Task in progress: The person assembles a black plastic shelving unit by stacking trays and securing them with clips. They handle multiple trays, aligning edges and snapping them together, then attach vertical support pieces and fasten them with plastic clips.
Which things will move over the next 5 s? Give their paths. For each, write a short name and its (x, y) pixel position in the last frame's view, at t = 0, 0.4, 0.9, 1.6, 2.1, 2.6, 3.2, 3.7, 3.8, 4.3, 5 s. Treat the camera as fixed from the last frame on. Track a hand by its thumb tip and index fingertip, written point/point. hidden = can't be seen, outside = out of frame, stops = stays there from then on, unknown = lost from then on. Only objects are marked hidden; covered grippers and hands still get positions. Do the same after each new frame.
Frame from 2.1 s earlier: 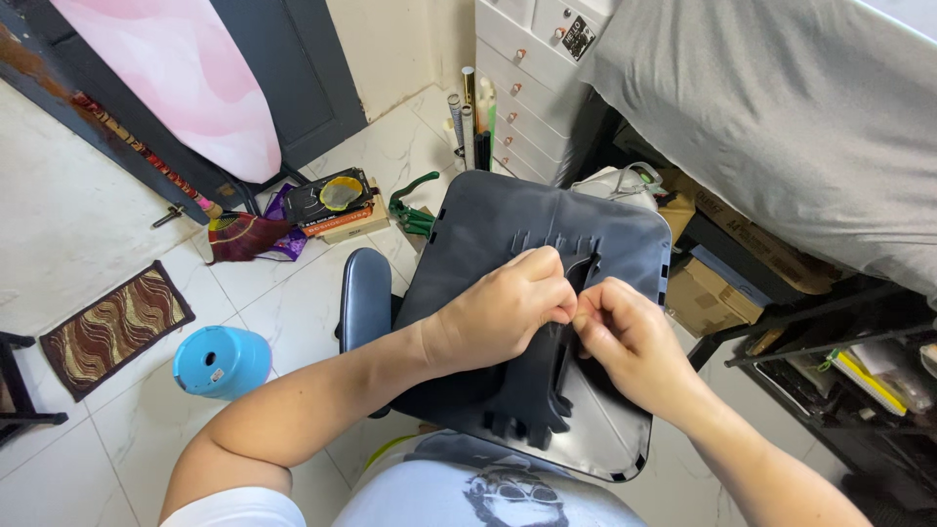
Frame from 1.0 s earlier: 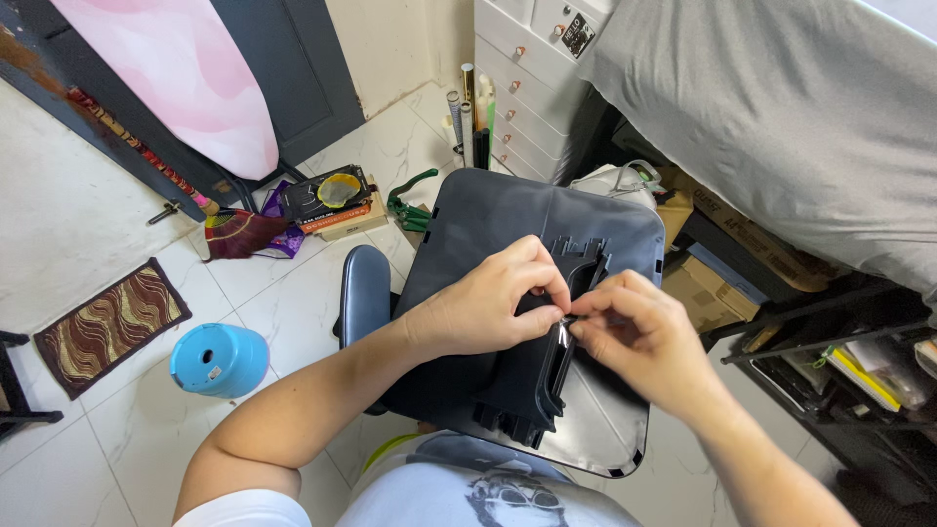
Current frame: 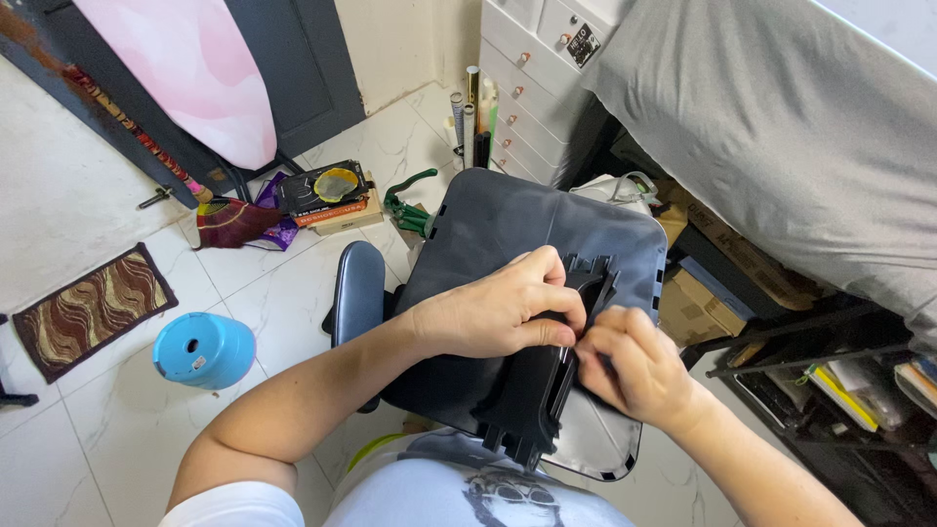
bundle of black plastic shelf supports: (542, 363) (546, 370) (548, 341) (561, 330) (552, 290) (584, 303) (589, 283) (528, 216) (528, 220) (517, 220) (497, 207)
strip of clear tape: (568, 351) (574, 359) (575, 312) (589, 298) (573, 291) (624, 251) (694, 195) (554, 241) (565, 247) (562, 277) (615, 244)
left hand: (571, 348)/(571, 332) (568, 352)/(567, 346) (569, 300)/(573, 299) (557, 281)/(556, 290) (561, 338)/(573, 236) (528, 356)/(600, 245) (549, 338)/(578, 203) (537, 264)/(506, 163) (538, 269)/(511, 167) (535, 256)/(493, 159) (519, 246)/(470, 149)
right hand: (582, 349)/(590, 334) (585, 359)/(592, 355) (598, 340)/(621, 294) (635, 312)/(644, 306) (628, 275)/(635, 265) (686, 223)/(682, 217) (810, 106)/(794, 126) (595, 287)/(600, 250) (608, 275)/(613, 252) (632, 279)/(604, 254) (569, 305)/(552, 273)

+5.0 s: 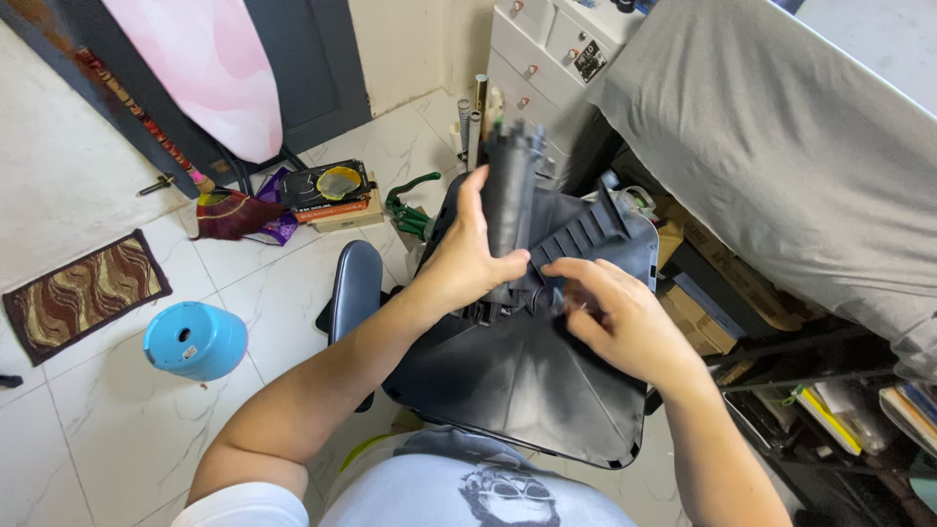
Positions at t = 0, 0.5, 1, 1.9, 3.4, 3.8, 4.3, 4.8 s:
bundle of black plastic shelf supports: (508, 217) (501, 226) (501, 228) (490, 226) (512, 223) (511, 238) (515, 231) (514, 226)
black plastic shelf support: (571, 242) (571, 242) (571, 242) (571, 242) (761, 242) (721, 245) (708, 244) (716, 246)
strip of clear tape: (620, 259) (654, 240) (607, 87) (457, 75) hidden hidden hidden hidden
left hand: (528, 256)/(485, 159) (512, 264)/(482, 168) (512, 268)/(487, 170) (504, 262)/(475, 167) (535, 246)/(511, 171) (527, 260)/(506, 189) (527, 255)/(528, 221) (525, 255)/(527, 205)
right hand: (574, 316)/(559, 283) (666, 255)/(662, 235) (620, 86)/(632, 76) (511, 114)/(488, 42) (751, 219)/(746, 218) (708, 221)/(695, 220) (694, 224)/(689, 222) (580, 266)/(596, 236)

